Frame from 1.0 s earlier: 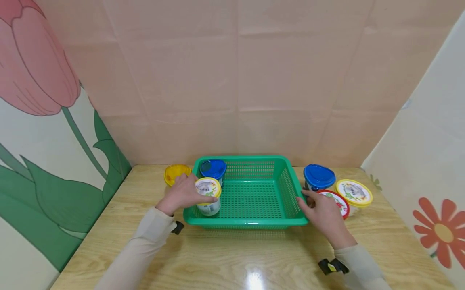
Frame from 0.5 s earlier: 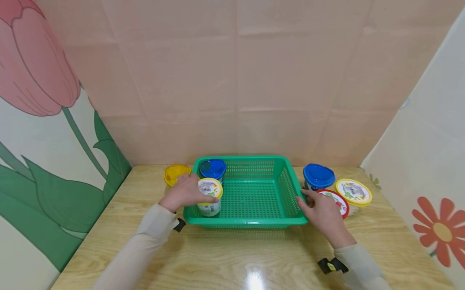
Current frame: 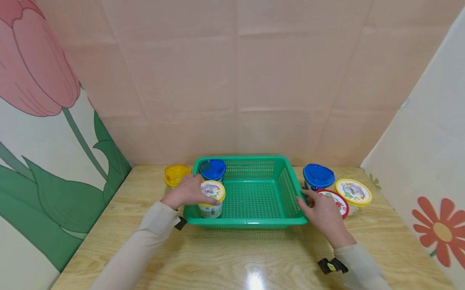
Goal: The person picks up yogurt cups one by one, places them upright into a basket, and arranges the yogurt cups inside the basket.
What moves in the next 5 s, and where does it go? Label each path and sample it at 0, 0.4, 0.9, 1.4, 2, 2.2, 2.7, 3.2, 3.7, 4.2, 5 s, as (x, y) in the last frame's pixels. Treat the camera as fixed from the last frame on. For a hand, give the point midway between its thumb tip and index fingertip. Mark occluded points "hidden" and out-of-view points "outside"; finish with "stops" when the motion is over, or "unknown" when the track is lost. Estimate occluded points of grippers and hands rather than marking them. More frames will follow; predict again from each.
left hand: (220, 195) (221, 194) (220, 198) (220, 197) (222, 195) (222, 195) (221, 198) (213, 181) (189, 168) (184, 169) (185, 173)

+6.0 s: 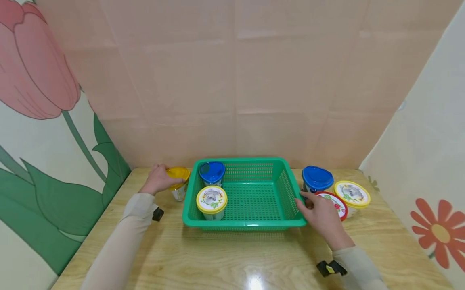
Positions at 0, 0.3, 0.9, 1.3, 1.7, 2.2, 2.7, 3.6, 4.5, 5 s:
yogurt cup with triangular yellow lid: (178, 183) (177, 183) (177, 181) (177, 179) (177, 177) (176, 176) (176, 172) (179, 162) (188, 158) (197, 159)
left hand: (184, 175) (183, 174) (182, 172) (183, 171) (181, 169) (179, 168) (179, 164) (182, 155) (191, 149) (201, 149)

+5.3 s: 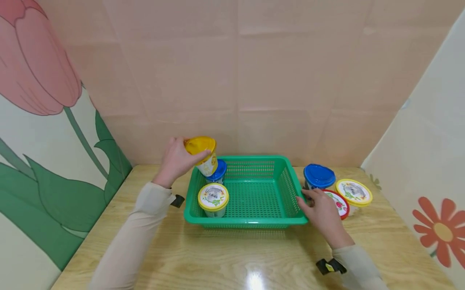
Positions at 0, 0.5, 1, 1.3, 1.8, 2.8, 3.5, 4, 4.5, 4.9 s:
yogurt cup with triangular yellow lid: (203, 155) (215, 156) (224, 157) (228, 158) (233, 159) (239, 169) (242, 175) stops
left hand: (208, 146) (219, 146) (229, 147) (233, 147) (238, 148) (247, 159) (249, 166) stops

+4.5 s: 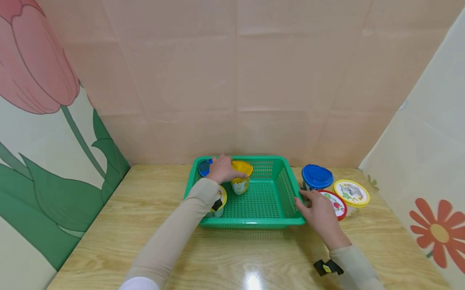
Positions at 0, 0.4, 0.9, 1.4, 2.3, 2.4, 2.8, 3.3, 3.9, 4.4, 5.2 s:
left hand: (248, 169) (248, 168) (247, 169) (246, 169) (241, 161) (238, 158) (221, 161) (203, 175) (198, 183) (200, 186) (199, 187)

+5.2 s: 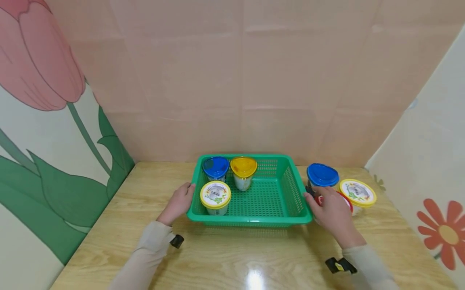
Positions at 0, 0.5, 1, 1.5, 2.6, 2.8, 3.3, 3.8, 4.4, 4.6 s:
yogurt cup with round red-rimmed koala lid: (344, 205) (344, 205) (330, 209) (328, 209) (329, 210) (329, 210) (332, 205) (335, 200) (334, 190) (331, 186)
right hand: (317, 192) (339, 201) (342, 208) (341, 210) (342, 209) (343, 209) (346, 204) (348, 198) (348, 189) (345, 185)

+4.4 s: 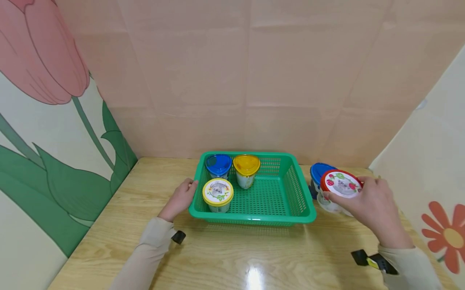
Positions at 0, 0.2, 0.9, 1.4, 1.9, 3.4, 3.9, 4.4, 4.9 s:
yogurt cup with round red-rimmed koala lid: (339, 190) (337, 186) (313, 175) (293, 176) (277, 177) (252, 188) (250, 191) (249, 196) (249, 197)
right hand: (352, 189) (349, 185) (325, 176) (304, 175) (287, 175) (261, 183) (258, 188) (256, 192) (256, 195)

